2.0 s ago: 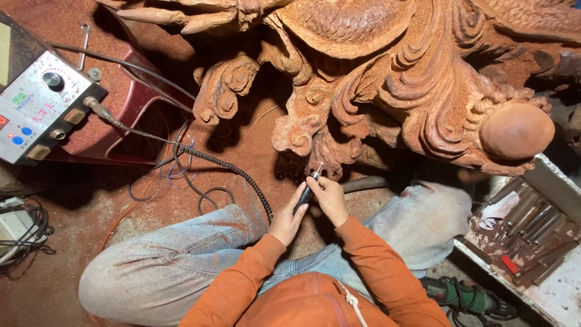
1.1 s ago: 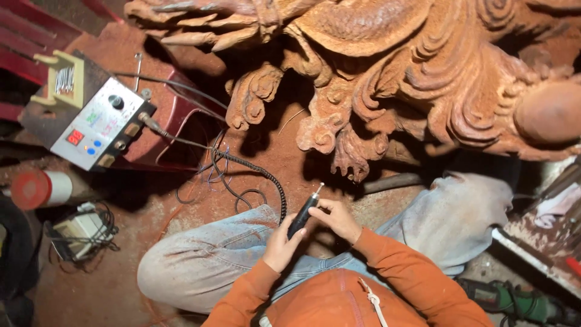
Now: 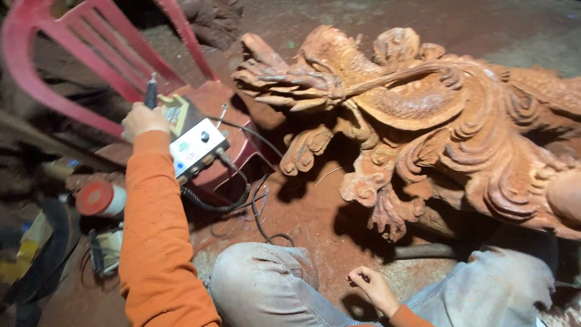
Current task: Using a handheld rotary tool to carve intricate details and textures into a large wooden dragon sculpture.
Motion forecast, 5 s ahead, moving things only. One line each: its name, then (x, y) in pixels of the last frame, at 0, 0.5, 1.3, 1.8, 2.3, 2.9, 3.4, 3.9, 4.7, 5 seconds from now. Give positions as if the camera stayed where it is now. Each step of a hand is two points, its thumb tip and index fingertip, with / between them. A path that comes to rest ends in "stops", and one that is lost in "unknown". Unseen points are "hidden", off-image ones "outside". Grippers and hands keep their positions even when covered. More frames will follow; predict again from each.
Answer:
black rotary carving handpiece: (151, 100) (156, 104) (153, 107) (151, 112) (148, 118) (148, 118) (153, 113) (153, 97) (287, 181) (349, 187)
right hand: (350, 275)/(348, 280) (351, 274)/(350, 280) (364, 277)/(358, 281) (412, 287)/(400, 292) (406, 291)/(401, 302) (391, 279)/(384, 276) (379, 267)/(374, 264) (367, 265)/(364, 263) (355, 243)/(349, 241) (359, 175)/(350, 178)

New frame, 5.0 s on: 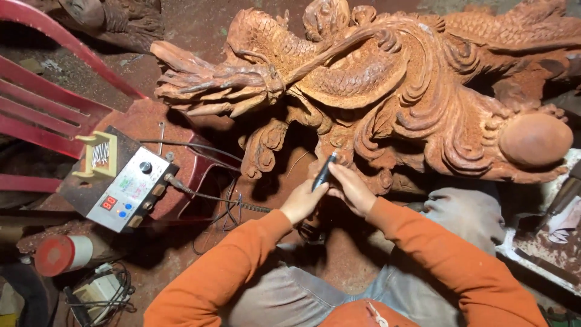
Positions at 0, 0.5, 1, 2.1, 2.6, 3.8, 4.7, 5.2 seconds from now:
black rotary carving handpiece: (320, 177) (327, 156) (330, 157) (331, 159) (332, 158) (327, 162) (331, 155) (332, 155)
left hand: (328, 183)/(322, 192) (333, 158)/(326, 162) (339, 153)/(333, 158) (341, 155)/(335, 161) (343, 157)/(335, 163) (336, 158)/(330, 165) (339, 159)/(333, 162) (340, 159)/(334, 163)
right hand: (327, 163)/(320, 167) (335, 142)/(329, 157) (341, 144)/(331, 155) (342, 146)/(332, 157) (343, 146)/(332, 156) (335, 148)/(327, 162) (345, 140)/(331, 149) (343, 140)/(330, 150)

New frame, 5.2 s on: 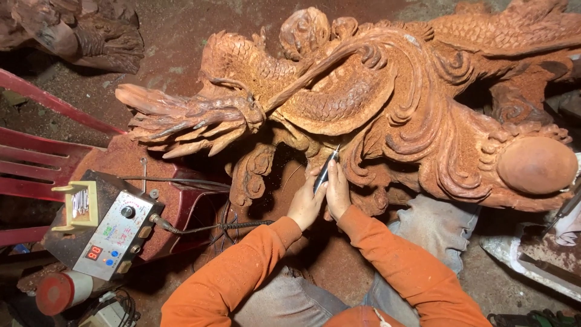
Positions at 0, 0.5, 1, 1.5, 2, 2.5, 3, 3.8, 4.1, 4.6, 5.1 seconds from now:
black rotary carving handpiece: (322, 175) (322, 175) (321, 176) (310, 178) (310, 174) (311, 173) (313, 169) (317, 165) (317, 166) (318, 170) (320, 172)
left hand: (329, 183)/(325, 184) (329, 181)/(324, 184) (331, 180)/(325, 182) (318, 180)/(314, 181) (318, 177)/(314, 179) (320, 177)/(317, 180) (320, 174)/(317, 178) (324, 171)/(318, 170) (324, 173)/(318, 171) (326, 178)/(318, 180) (326, 179)/(317, 179)
right hand: (333, 160)/(320, 170) (331, 158)/(319, 169) (331, 159)/(320, 170) (315, 160)/(308, 174) (316, 155)/(306, 168) (320, 156)/(310, 166) (321, 153)/(311, 163) (331, 150)/(317, 156) (331, 151)/(318, 158) (328, 155)/(315, 162) (334, 160)/(318, 162)

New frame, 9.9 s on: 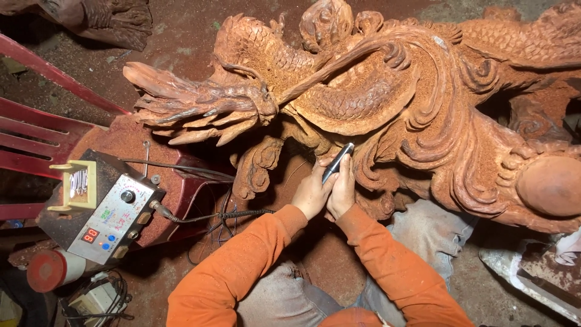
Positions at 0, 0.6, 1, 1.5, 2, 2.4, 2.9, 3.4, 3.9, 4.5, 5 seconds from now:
black rotary carving handpiece: (333, 164) (325, 202) (327, 208) (323, 207) (313, 216) (303, 228) (312, 248) (299, 226) (299, 209) (330, 248) (307, 243)
black speed control knob: (128, 196) (128, 196) (132, 185) (133, 184) (123, 193) stops
left hand: (339, 173)/(331, 169) (253, 209)/(250, 198) (147, 190)/(131, 175) (143, 175)/(121, 183) (213, 184)/(189, 179) (324, 249)/(317, 251) (334, 269)/(315, 272) (310, 234)/(306, 236) (303, 225)/(305, 227) (349, 234)/(329, 235) (282, 276)/(267, 240)
right hand: (349, 156)/(334, 155) (337, 171)/(324, 180) (336, 178)/(322, 185) (331, 180)/(318, 186) (321, 190)/(309, 192) (305, 217)/(295, 219) (294, 258)/(311, 261) (280, 223)/(296, 239) (309, 198)/(304, 167) (298, 281)/(317, 275) (285, 246)/(300, 262)

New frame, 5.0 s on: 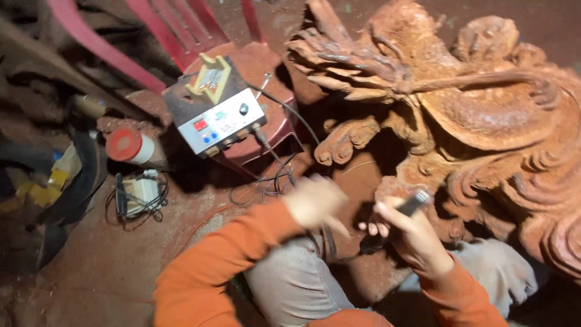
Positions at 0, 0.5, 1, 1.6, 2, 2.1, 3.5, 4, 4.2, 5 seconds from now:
black rotary carving handpiece: (398, 218) (374, 227) (399, 211) (406, 180) (422, 172) stops
left hand: (348, 240)/(335, 207) (240, 113)/(239, 106) (251, 108)/(256, 100) (406, 195)/(417, 164) (417, 178)/(434, 162) (418, 179)/(434, 163) (423, 182)/(436, 163) stops
right hand: (375, 212)/(381, 232) (355, 206)/(367, 225) (390, 183)/(396, 198) (425, 171)/(410, 172) (444, 168)/(425, 163) (443, 170)/(426, 164) (444, 160)/(425, 163) (447, 162)/(426, 164) (447, 164)/(425, 166) (439, 163)/(421, 167)

